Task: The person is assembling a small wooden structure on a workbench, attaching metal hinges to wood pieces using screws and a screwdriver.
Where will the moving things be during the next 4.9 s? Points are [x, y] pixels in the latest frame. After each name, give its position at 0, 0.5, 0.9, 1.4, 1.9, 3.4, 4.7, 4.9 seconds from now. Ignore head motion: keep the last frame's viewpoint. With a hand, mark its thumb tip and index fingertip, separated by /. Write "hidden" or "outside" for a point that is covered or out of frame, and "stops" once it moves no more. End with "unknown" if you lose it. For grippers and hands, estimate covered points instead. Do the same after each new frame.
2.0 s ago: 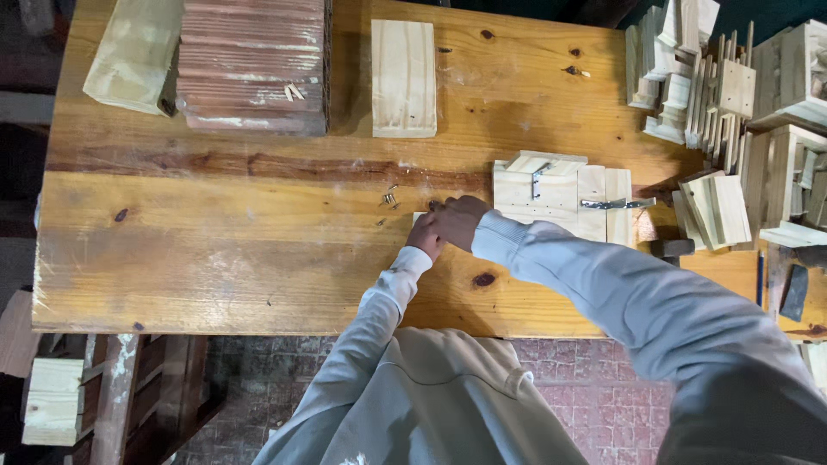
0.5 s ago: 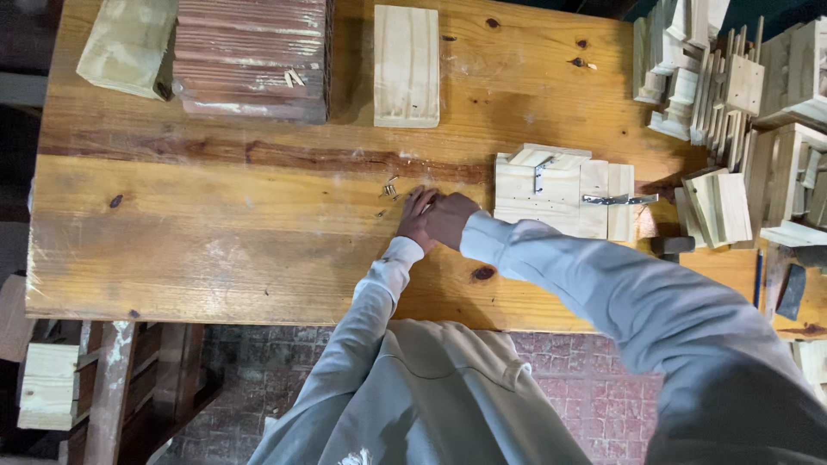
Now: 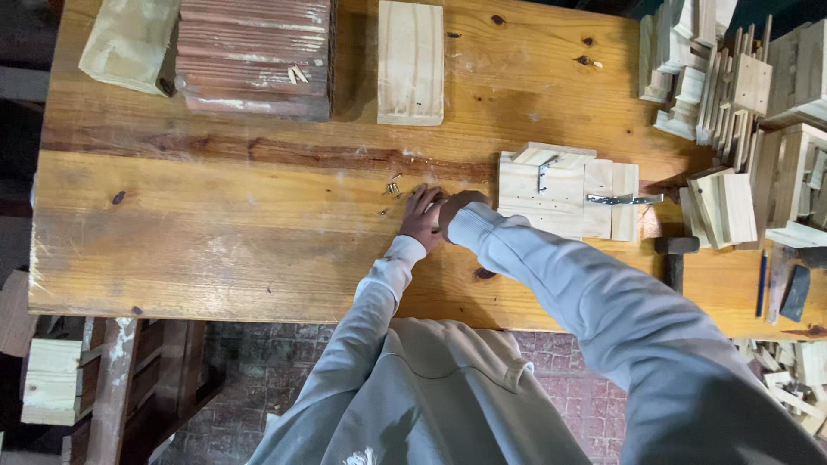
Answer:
small wooden board with metal hinge: hidden [439, 216] [441, 216] [443, 216] hidden [444, 215] [429, 213] [425, 205]
left hand: [447, 230]/[448, 198] [450, 231]/[442, 204] [447, 229]/[443, 198] [456, 233]/[450, 198] [445, 240]/[446, 199] [458, 230]/[448, 199] [446, 198]/[456, 200] [444, 198]/[452, 200]
right hand: [453, 218]/[455, 219] [444, 215]/[455, 223] [442, 222]/[446, 217] [468, 218]/[473, 223] [449, 217]/[452, 226] [469, 216]/[471, 221] [448, 215]/[451, 198] [453, 212]/[442, 196]

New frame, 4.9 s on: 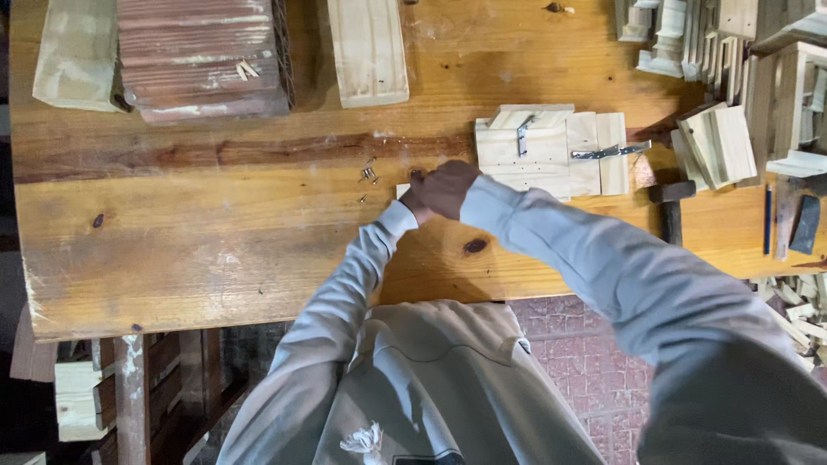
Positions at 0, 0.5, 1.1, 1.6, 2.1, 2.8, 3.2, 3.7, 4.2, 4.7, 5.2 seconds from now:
small wooden board with metal hinge: [407, 192] [408, 193] [416, 201] [405, 198] [407, 205] [448, 201] [442, 204] [443, 202] [443, 204] [439, 199] [431, 197]
left hand: [425, 182]/[434, 184] [419, 186]/[425, 190] [445, 174]/[447, 183] [444, 171]/[449, 173] [430, 183]/[429, 188] [452, 175]/[473, 179] [440, 221]/[423, 181] [444, 216]/[427, 181] [447, 223]/[432, 186] [428, 217]/[417, 186] [389, 217]/[385, 211]
right hand: [431, 197]/[418, 182] [438, 197]/[445, 199] [437, 204]/[449, 204] [442, 210]/[443, 201] [431, 199]/[436, 208] [462, 210]/[469, 204] [497, 240]/[504, 244] [481, 255]/[488, 243] [486, 260]/[489, 240] [487, 248]/[491, 235] [445, 226]/[452, 183]

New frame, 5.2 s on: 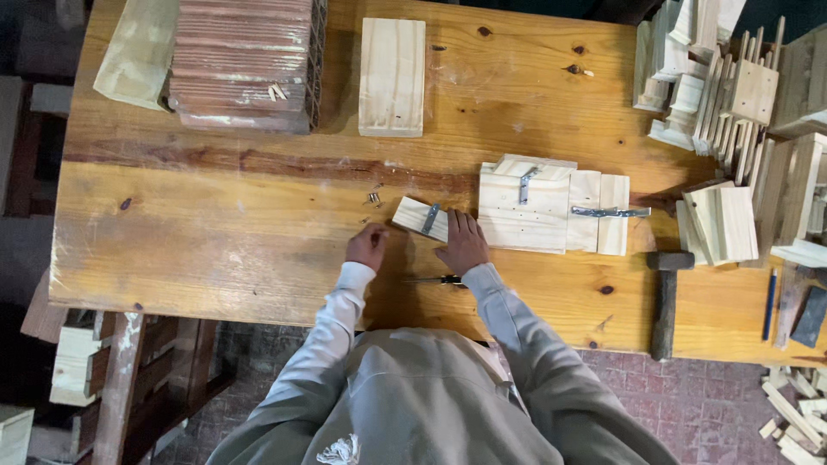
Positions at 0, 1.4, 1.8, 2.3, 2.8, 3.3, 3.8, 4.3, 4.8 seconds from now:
small wooden board with metal hinge: [426, 220] [486, 249] [507, 248] [503, 245] [505, 245] [505, 243] [514, 242] [529, 242] [529, 242]
left hand: [386, 233]/[384, 226] [535, 244]/[505, 248] [508, 256]/[496, 241] [497, 245]/[501, 235] [498, 245]/[503, 232] [497, 244]/[501, 231] [476, 253]/[475, 227] [380, 223]/[375, 218] [367, 219]/[367, 213]
right hand: [436, 249]/[449, 210] [521, 266]/[517, 248] [550, 255]/[541, 240] [542, 247]/[537, 235] [544, 245]/[537, 232] [545, 242]/[538, 231] [525, 242]/[530, 224] [396, 223]/[393, 211] [387, 214]/[388, 213]

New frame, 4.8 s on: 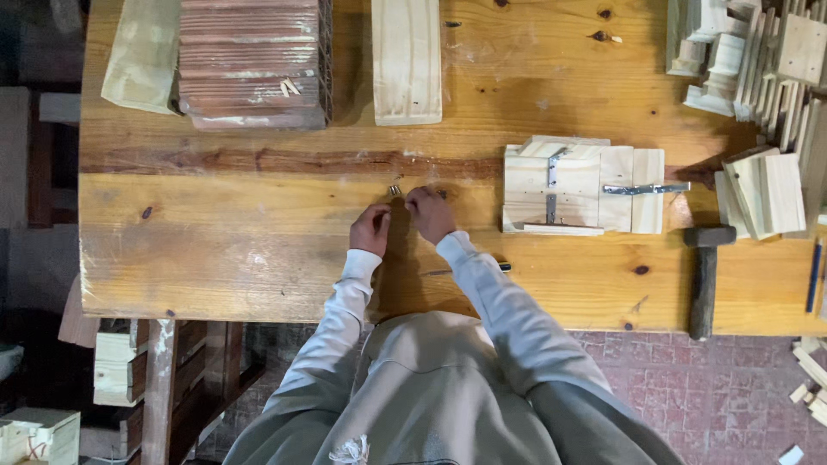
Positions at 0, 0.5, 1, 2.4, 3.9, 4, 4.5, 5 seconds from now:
black-handled screwdriver: [468, 269] [468, 269] [488, 268] [621, 196] [631, 183] [629, 181] [603, 179] [598, 183]
small metal screw: [403, 198] [444, 230] hidden [553, 193] [551, 197] [553, 198] [551, 199] hidden
left hand: [388, 214]/[388, 208] [440, 231]/[441, 225] [469, 214]/[468, 211] [549, 191]/[554, 188] [554, 198]/[550, 196] [554, 196]/[548, 198] [554, 203]/[553, 195] [551, 204]/[551, 196]
right hand: [408, 206]/[409, 205] [451, 232]/[454, 223] [500, 275]/[495, 260] [623, 204]/[617, 197] [636, 194]/[632, 182] [632, 189]/[629, 182] [617, 185]/[615, 186] [609, 190]/[603, 190]

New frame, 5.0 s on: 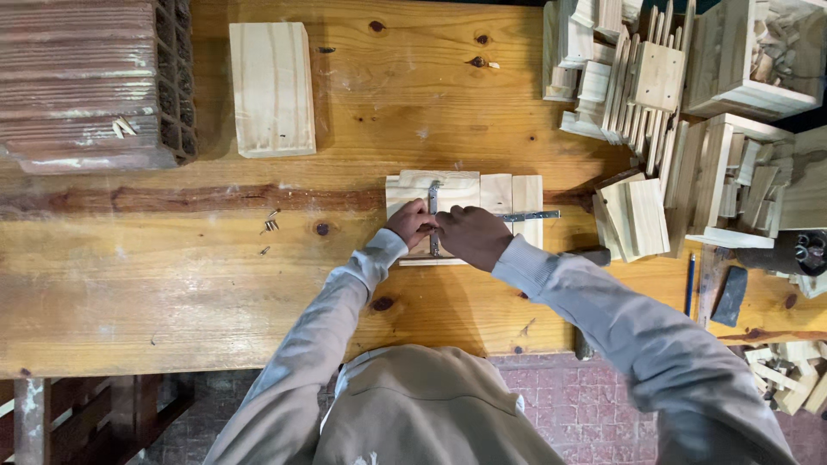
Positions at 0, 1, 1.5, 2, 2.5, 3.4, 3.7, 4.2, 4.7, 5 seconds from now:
right hand: [460, 231]/[453, 231] [455, 230]/[460, 235] [460, 241]/[455, 237] [451, 230]/[466, 226] [462, 238]/[461, 244] [448, 222]/[449, 230] [447, 220]/[450, 224] [459, 223]/[456, 226] [449, 228]/[459, 225] [458, 225]/[449, 217]

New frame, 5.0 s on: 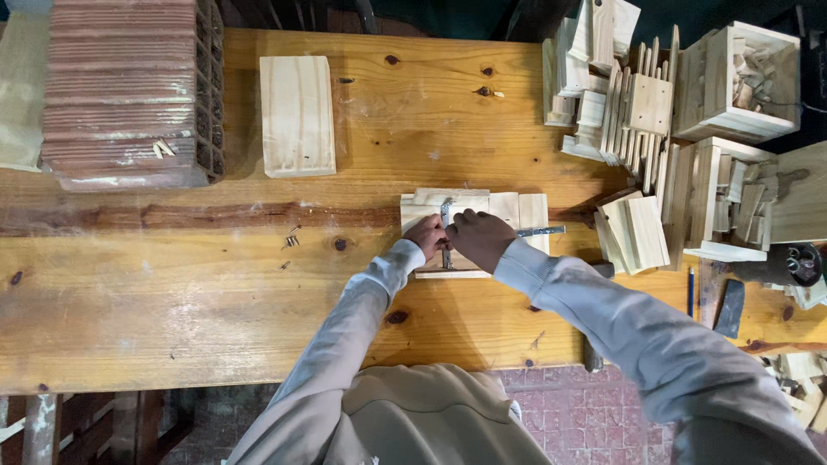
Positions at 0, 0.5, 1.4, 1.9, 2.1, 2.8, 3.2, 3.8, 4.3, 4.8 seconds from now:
right hand: [471, 239]/[462, 231] [458, 237]/[461, 241] [467, 239]/[469, 243] [473, 239]/[467, 238] [454, 244]/[456, 246] [465, 241]/[462, 242] [458, 246]/[463, 251] [471, 244]/[466, 244] [464, 240]/[459, 241] [465, 238]/[466, 244]

